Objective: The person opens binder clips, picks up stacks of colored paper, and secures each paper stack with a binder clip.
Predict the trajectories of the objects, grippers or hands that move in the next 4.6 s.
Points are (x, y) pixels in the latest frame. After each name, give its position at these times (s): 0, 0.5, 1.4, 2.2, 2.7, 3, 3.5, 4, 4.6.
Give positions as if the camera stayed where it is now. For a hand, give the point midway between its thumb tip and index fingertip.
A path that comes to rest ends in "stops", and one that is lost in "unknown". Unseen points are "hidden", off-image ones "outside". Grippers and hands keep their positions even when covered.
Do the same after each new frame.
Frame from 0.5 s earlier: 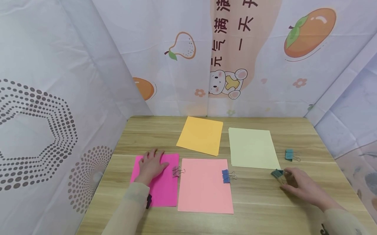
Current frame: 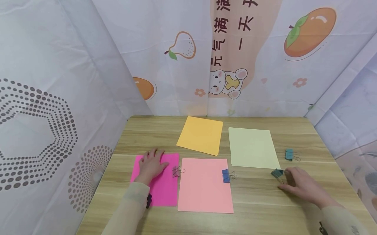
right hand: (283, 182) (282, 183) (281, 187) (280, 186) (280, 186) (280, 186) (279, 185) (277, 184) (276, 178)

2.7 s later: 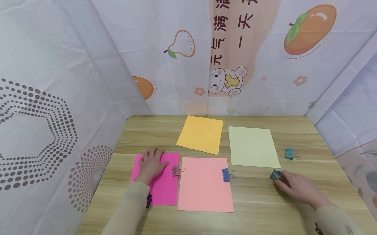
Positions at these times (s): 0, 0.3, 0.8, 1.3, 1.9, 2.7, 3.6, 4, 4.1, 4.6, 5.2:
teal binder clip: (276, 175) (275, 174) (274, 174) (273, 173) (271, 169) (268, 167) (266, 166) (266, 166) stops
right hand: (280, 185) (280, 184) (279, 184) (277, 183) (276, 177) (277, 175) (275, 174) (274, 175) (274, 176) stops

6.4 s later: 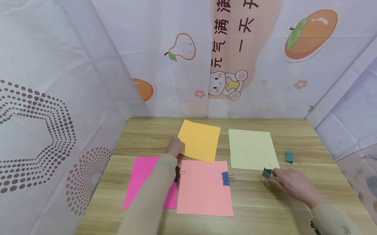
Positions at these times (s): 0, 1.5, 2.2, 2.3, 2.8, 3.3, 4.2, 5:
teal binder clip: (267, 173) (260, 167) (255, 163) (254, 161) (252, 159) (251, 159) (248, 159) (248, 158)
orange-yellow paper stack: (199, 140) (197, 128) (210, 142) (212, 144) (216, 151) (219, 154) (222, 157) (223, 157)
left hand: (177, 143) (174, 138) (186, 148) (187, 149) (191, 154) (193, 156) (195, 158) (197, 159)
right hand: (273, 182) (268, 177) (262, 171) (262, 171) (260, 169) (258, 168) (254, 167) (253, 166)

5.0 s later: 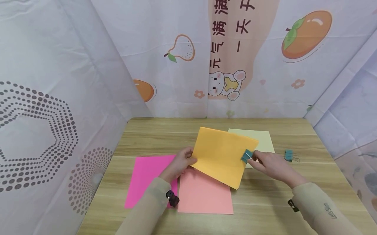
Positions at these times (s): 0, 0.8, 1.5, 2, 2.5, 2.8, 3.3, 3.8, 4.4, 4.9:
teal binder clip: (247, 156) (246, 152) (235, 140) (218, 131) (202, 130) (195, 131) (188, 131) (181, 130) stops
orange-yellow paper stack: (223, 155) (223, 153) (212, 143) (198, 135) (184, 135) (176, 134) (170, 135) (165, 138) stops
left hand: (197, 158) (196, 157) (188, 152) (176, 148) (162, 146) (156, 145) (149, 143) (142, 143) (153, 142) (176, 145)
right hand: (252, 165) (250, 156) (255, 157) (267, 162) (273, 165) (276, 166) (279, 166) (281, 167) (283, 167) (285, 166)

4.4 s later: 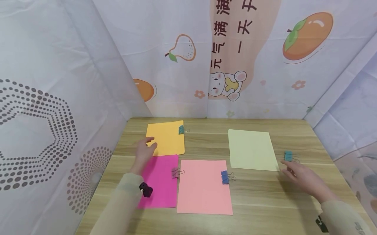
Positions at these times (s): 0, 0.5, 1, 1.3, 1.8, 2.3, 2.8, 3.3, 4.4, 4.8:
left hand: (152, 142) (176, 145) (189, 153) (196, 159) (202, 165) stops
right hand: (283, 168) (285, 167) (285, 166) (285, 166) (285, 165) (286, 165) (288, 164) (294, 160) (297, 161) (297, 161)

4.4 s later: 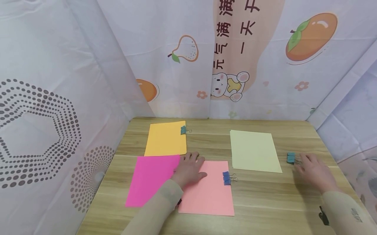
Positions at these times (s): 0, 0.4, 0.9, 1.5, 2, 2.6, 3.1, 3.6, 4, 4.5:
teal binder clip: (291, 158) (291, 159) (292, 159) (292, 161) (291, 163) (292, 166) (293, 168) stops
right hand: (300, 162) (300, 163) (301, 163) (300, 165) (299, 167) (302, 169) (302, 170) stops

